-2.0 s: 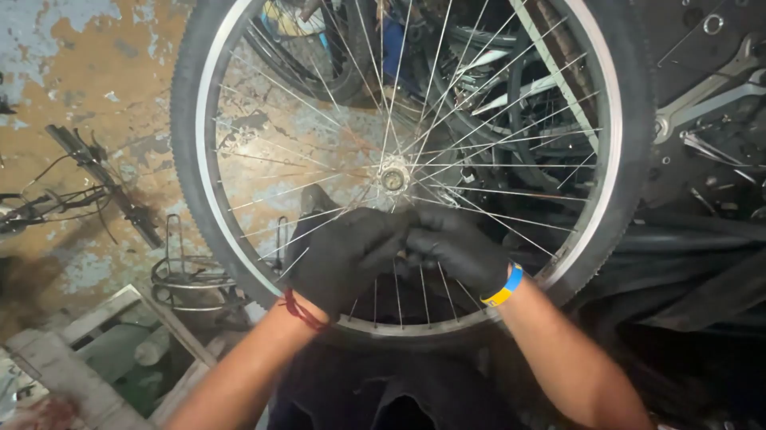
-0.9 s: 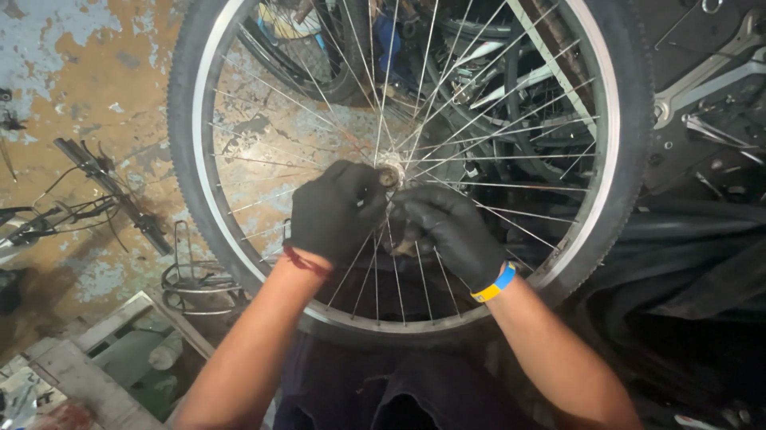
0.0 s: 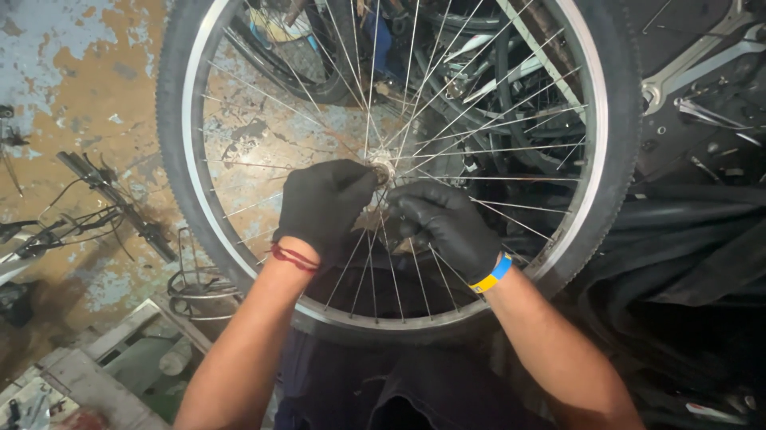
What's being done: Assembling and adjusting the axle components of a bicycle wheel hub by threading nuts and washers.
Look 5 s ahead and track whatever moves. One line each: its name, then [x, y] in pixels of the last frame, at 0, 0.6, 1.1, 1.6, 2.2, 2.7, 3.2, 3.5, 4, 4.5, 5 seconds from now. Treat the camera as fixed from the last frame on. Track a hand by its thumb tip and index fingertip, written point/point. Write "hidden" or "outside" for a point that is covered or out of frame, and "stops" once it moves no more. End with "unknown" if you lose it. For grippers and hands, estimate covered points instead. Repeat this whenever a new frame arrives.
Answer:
spoked bicycle wheel with tire: [378, 173] [377, 174] [398, 170] [416, 160] [394, 176] [380, 180] [384, 181] [380, 179] [380, 178] [391, 175] [431, 166]
left hand: [381, 179]/[375, 174] [377, 177]/[373, 179] [515, 10]/[497, 17] outside outside [368, 156]/[370, 162] [358, 194]/[370, 192] [380, 176]/[370, 184] [366, 138]/[373, 140] [545, 30]/[550, 19] outside
right hand: [396, 196]/[388, 191] [401, 197]/[393, 194] [585, 82]/[577, 69] [609, 77]/[591, 69] [592, 95]/[588, 76] [603, 94]/[596, 79] [609, 89]/[601, 81] [605, 93]/[598, 79] [606, 87]/[596, 81] [615, 94]/[614, 82] [627, 87]/[619, 69]

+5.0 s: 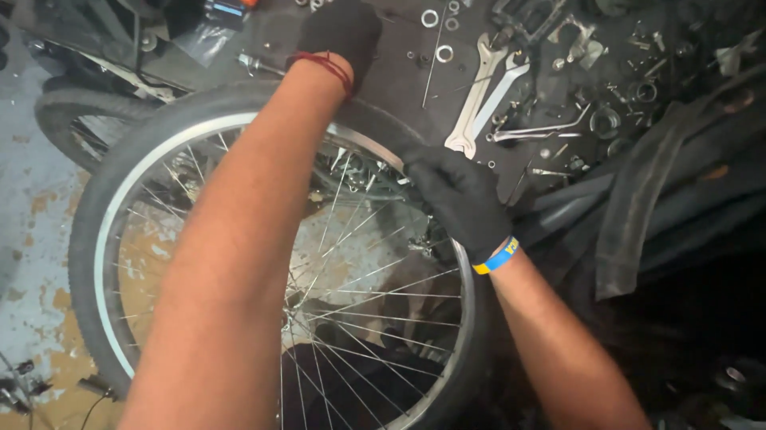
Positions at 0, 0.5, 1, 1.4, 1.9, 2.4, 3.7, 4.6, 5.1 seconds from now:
left hand: [359, 45]/[360, 38] [290, 125]/[284, 118] [266, 341]/[281, 329] [274, 335]/[275, 334] [285, 346]/[290, 321] [277, 330]/[265, 325] [318, 65]/[319, 63] unknown
right hand: [416, 168]/[407, 155] [421, 165]/[412, 162] [422, 172]/[420, 170] [424, 171]/[418, 169] [426, 173]/[417, 171] [424, 174]/[417, 173] [423, 172]/[413, 164] [426, 167]/[421, 165] [415, 188]/[413, 178]

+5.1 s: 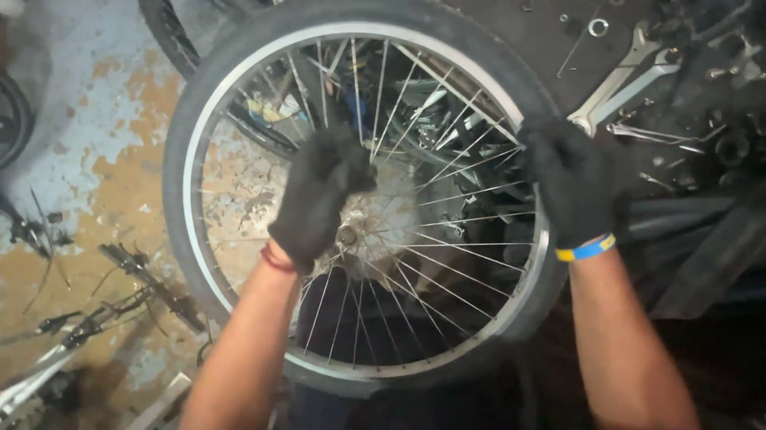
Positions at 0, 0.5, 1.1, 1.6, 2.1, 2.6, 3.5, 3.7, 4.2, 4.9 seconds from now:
left hand: [357, 160]/[354, 140] [336, 234]/[327, 208] [347, 275]/[340, 270] [355, 274]/[344, 272] [365, 277]/[360, 271] [358, 257]/[352, 244] [351, 267]/[349, 251] [352, 272]/[347, 247] [352, 261]/[349, 237] [378, 298]/[369, 268]
right hand: [529, 138]/[529, 128] [344, 246]/[338, 225] [345, 287]/[346, 273] [354, 286]/[353, 278] [364, 288]/[364, 279] [382, 258]/[385, 247] [384, 257]/[384, 249] [387, 258]/[388, 252] [382, 259]/[385, 253] [374, 270]/[369, 270]

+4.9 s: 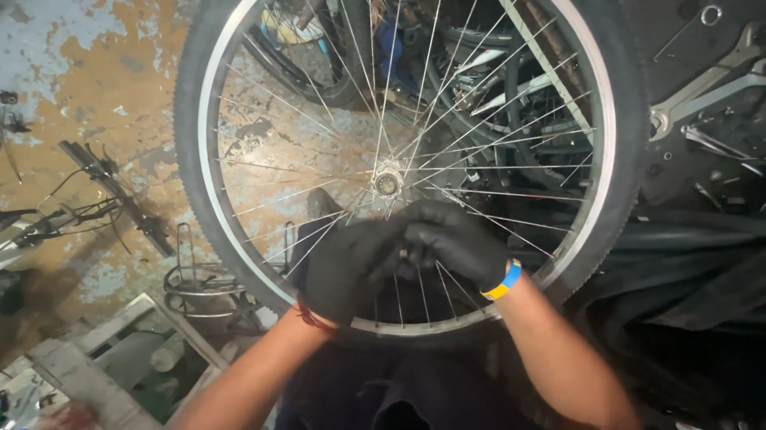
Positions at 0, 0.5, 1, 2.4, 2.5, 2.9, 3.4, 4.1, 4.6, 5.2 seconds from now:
spoked bicycle wheel with tire: [387, 184] [387, 184] [387, 184] [386, 180] [386, 180] [385, 179] [386, 181] [402, 179] [405, 178] [390, 178]
left hand: [407, 255]/[403, 223] [413, 247]/[416, 230] [407, 237]/[407, 229] [384, 229]/[386, 195] [386, 224]/[391, 189] [390, 222]/[386, 190] [389, 220]/[389, 186] outside outside outside
right hand: [406, 225]/[398, 224] [411, 232]/[399, 225] [406, 226]/[403, 225] [431, 200]/[428, 198] [434, 200]/[431, 198] [433, 198]/[430, 194] [496, 176]/[493, 172] [603, 118]/[598, 119] [600, 120]/[605, 119] [591, 114]/[585, 112]

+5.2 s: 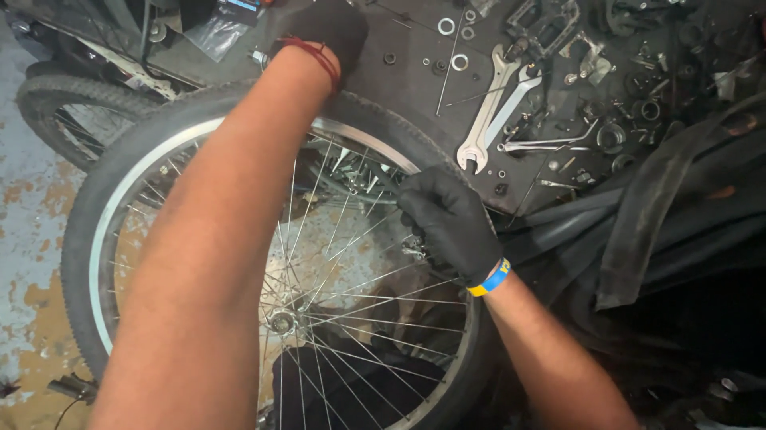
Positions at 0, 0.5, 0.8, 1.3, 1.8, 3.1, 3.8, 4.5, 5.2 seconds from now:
left hand: [346, 43]/[346, 48] [402, 6]/[390, 10] [366, 56]/[378, 53] [326, 291]/[334, 277] [317, 369]/[324, 348] [287, 372]/[289, 353] [278, 379]/[282, 362] [267, 371]/[267, 354] [294, 379]/[291, 361]
right hand: [401, 195]/[398, 194] [404, 190]/[401, 184] [423, 87]/[430, 70] [341, 274]/[332, 258] [325, 358]/[325, 340] [285, 316]/[283, 306] [287, 313]/[283, 301] [281, 378]/[272, 365] [303, 380]/[301, 371]

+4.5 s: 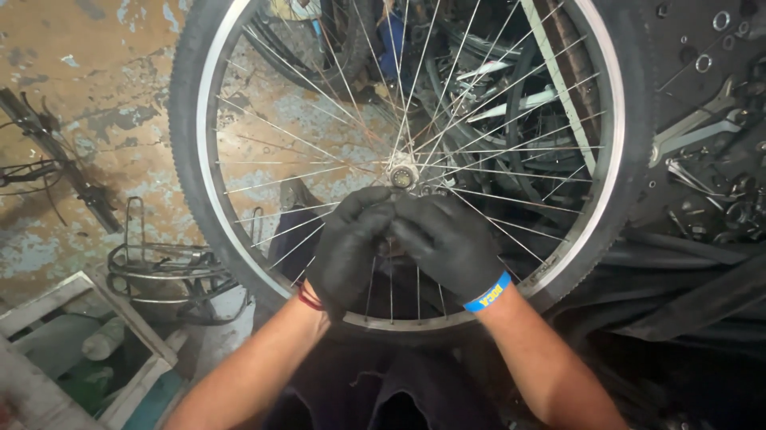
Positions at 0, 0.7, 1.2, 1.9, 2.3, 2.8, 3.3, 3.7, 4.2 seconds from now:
left hand: [389, 209]/[390, 195] [406, 232]/[400, 215] [387, 208]/[378, 194] [386, 212]/[376, 196] [383, 216]/[372, 196] [385, 214]/[374, 194] [405, 195]/[398, 193] [406, 186]/[401, 184] [403, 190]/[398, 184]
right hand: [393, 223]/[396, 207] [399, 238]/[402, 229] [408, 187]/[413, 181] [406, 179]/[410, 176] [412, 177]/[417, 168] [403, 175]/[415, 163] [441, 173]/[442, 162] stops

